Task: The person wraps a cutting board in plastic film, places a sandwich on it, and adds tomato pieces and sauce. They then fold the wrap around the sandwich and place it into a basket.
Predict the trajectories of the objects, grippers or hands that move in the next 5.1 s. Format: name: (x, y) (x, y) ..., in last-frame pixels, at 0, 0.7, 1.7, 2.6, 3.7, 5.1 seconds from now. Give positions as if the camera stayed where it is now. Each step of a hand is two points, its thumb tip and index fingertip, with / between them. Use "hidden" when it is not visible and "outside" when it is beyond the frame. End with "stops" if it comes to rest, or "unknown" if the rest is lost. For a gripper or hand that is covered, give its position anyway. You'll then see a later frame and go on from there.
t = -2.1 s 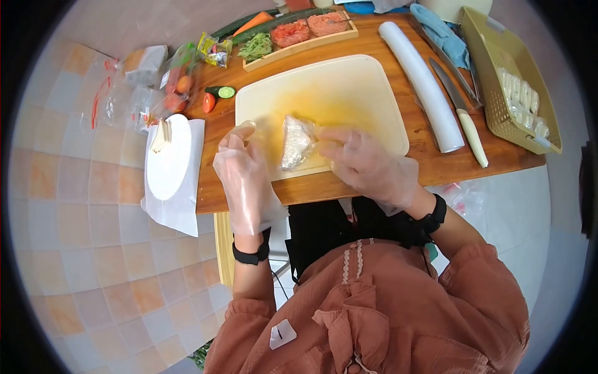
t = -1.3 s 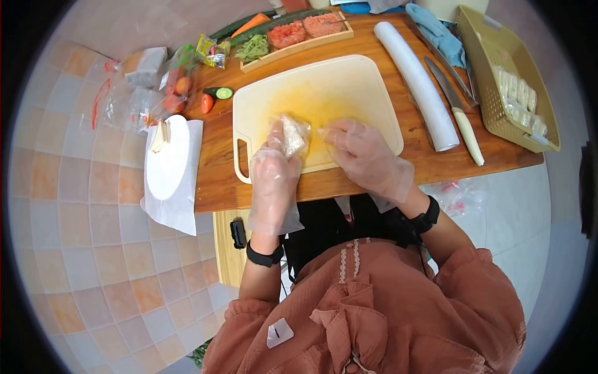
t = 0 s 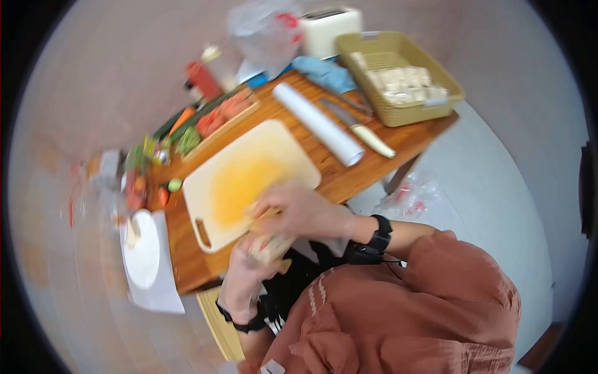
plastic-wrapped triangular sandwich: (269, 243) (282, 280) (382, 37) (372, 59) (369, 58) (366, 58)
left hand: (282, 268)/(274, 233) (282, 290)/(274, 237) (235, 227)/(224, 215) (228, 226)/(223, 218) (230, 226)/(227, 218) (233, 225)/(227, 217)
right hand: (261, 224)/(259, 216) (290, 273)/(262, 262) (383, 41)/(387, 45) (378, 64)/(380, 65) (376, 62)/(377, 60) (388, 30)/(388, 33)

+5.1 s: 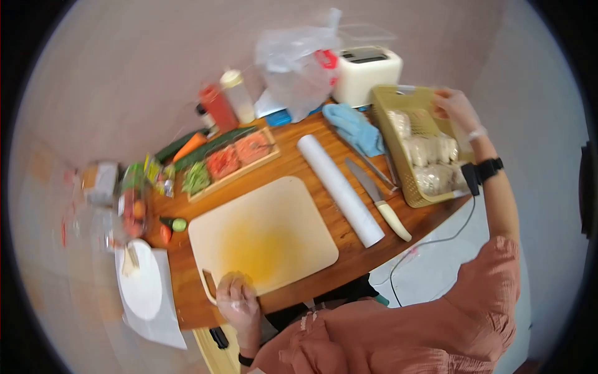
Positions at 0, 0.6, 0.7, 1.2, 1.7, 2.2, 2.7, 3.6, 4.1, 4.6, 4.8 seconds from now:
cut tomato half: (165, 234) (165, 234) (165, 234) (165, 234) (165, 228) (188, 245) (256, 287) (254, 278) (249, 274) (245, 267) (245, 269)
kitchen knife with cream handle: (378, 200) (378, 200) (378, 200) (378, 200) (378, 200) (378, 200) (377, 198) (401, 192) (296, 256) (267, 257) (260, 253)
left hand: (245, 286)/(240, 280) (240, 287)/(235, 280) (240, 287)/(234, 280) (178, 277)/(171, 266) (167, 227)/(161, 226) (193, 246)/(191, 238) (258, 294)/(257, 279) (259, 290)/(245, 263) (250, 279)/(242, 264) (250, 276)/(238, 254) (252, 280)/(238, 259)
right hand: (433, 98)/(431, 98) (381, 208)/(377, 206) (321, 249)/(317, 247) (242, 214)/(241, 217) (252, 225)/(251, 230) (249, 241)/(247, 242) (387, 218)/(389, 207) (397, 215)/(399, 204) (292, 274)/(287, 273) (257, 274)/(259, 269) (257, 275)/(261, 269)

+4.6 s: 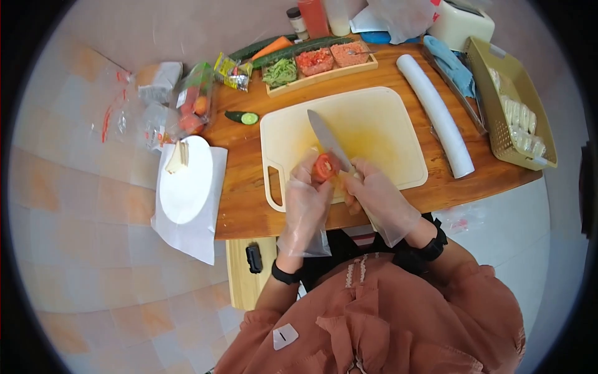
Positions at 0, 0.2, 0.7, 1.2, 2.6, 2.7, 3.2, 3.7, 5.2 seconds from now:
cut tomato half: (324, 167) (325, 169) (346, 166) (350, 175) (224, 143) (230, 132) (239, 128) stops
kitchen knife with cream handle: (347, 166) (339, 161) (346, 159) (347, 170) (389, 138) (390, 140) (390, 148) (385, 151) (385, 156)
left hand: (327, 180)/(320, 152) (329, 185)/(319, 157) (345, 177)/(339, 157) (352, 187)/(339, 163) (235, 147)/(225, 138) (238, 137)/(228, 129) (240, 126)/(232, 118) (301, 60)/(307, 52) (306, 60)/(308, 63)
right hand: (341, 176)/(341, 174) (338, 179)/(340, 176) (360, 186)/(352, 172) (365, 185)/(361, 173) (395, 156)/(392, 139) (396, 155)/(394, 139) (398, 160)/(396, 144) (398, 165)/(396, 146) (398, 165)/(394, 142)

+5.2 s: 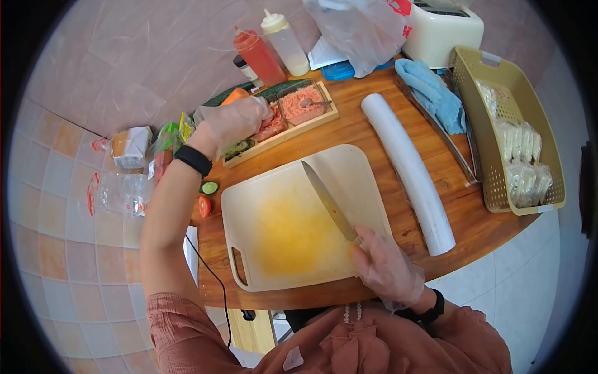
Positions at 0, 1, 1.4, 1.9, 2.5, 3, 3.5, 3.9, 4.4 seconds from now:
kitchen knife with cream handle: (348, 231) (353, 230) (349, 229) (343, 266) (350, 266) (359, 265) (353, 266) (352, 257) (342, 260)
handful of diced tomato: (267, 119) (308, 251) (303, 242) (303, 242) (303, 242) (304, 245) (299, 247) (297, 240) (297, 247)
left hand: (256, 122)/(259, 124) (305, 260)/(310, 256) (282, 270)/(281, 240) (279, 272)/(269, 239) (254, 271)/(252, 251) (291, 269)/(291, 246) (284, 274)/(285, 258) (303, 273)/(309, 250) (289, 280)/(292, 265)
right hand: (355, 252)/(351, 224) (357, 244)/(357, 220) (354, 248)/(355, 225) (348, 283)/(350, 262) (357, 282)/(359, 263) (363, 285)/(366, 263) (358, 282)/(359, 262) (361, 275)/(359, 251) (353, 278)/(346, 254)

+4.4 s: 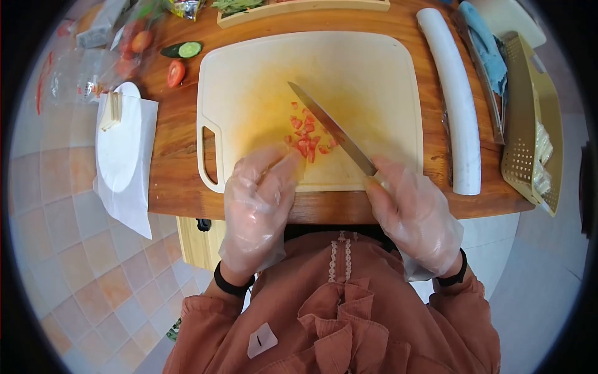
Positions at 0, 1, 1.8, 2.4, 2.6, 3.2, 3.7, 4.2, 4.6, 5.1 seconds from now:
kitchen knife with cream handle: (368, 167) (337, 159) (348, 160) (329, 147) (330, 148) (348, 163) (339, 164) (341, 160) (335, 160) (344, 160)
left hand: (283, 183)/(297, 160) (293, 178)/(307, 156) (284, 176)/(290, 151) (285, 174)/(290, 148) (284, 174)/(290, 148) (286, 169)/(292, 154) (286, 171)/(293, 154) (285, 176)/(292, 155) (295, 182)/(305, 151) (299, 181)/(311, 151)
right hand: (376, 194)/(377, 160) (360, 200)/(344, 137) (355, 185)/(350, 132) (353, 178)/(330, 128) (355, 182)/(333, 133) (360, 186)/(355, 135) (356, 192)/(345, 145) (353, 190)/(345, 143) (356, 197)/(342, 140) (366, 201)/(355, 142)

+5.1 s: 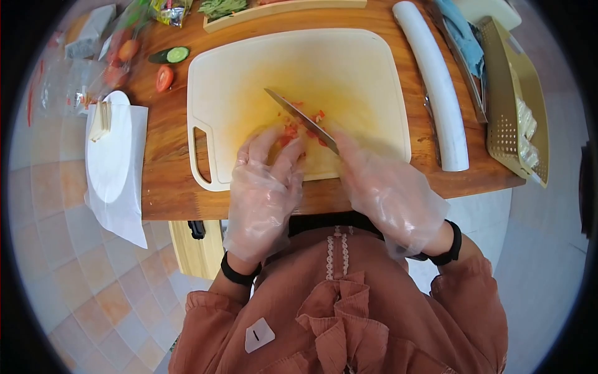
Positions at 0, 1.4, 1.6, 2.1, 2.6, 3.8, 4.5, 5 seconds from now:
kitchen knife with cream handle: (335, 147) (328, 151) (329, 152) (345, 151) (346, 152) (359, 186) (356, 193) (354, 189)
left hand: (292, 172)/(301, 141) (294, 173)/(301, 142) (296, 173)/(304, 145) (290, 170)/(291, 147) (291, 172)/(293, 148) (296, 165)/(302, 139) (296, 175)/(306, 149) (292, 178)/(302, 157)
right hand: (360, 185)/(344, 129) (352, 187)/(338, 135) (351, 185)/(338, 140) (356, 170)/(350, 138) (359, 177)/(350, 135) (364, 208)/(366, 158) (367, 216)/(362, 166) (366, 215)/(364, 161)

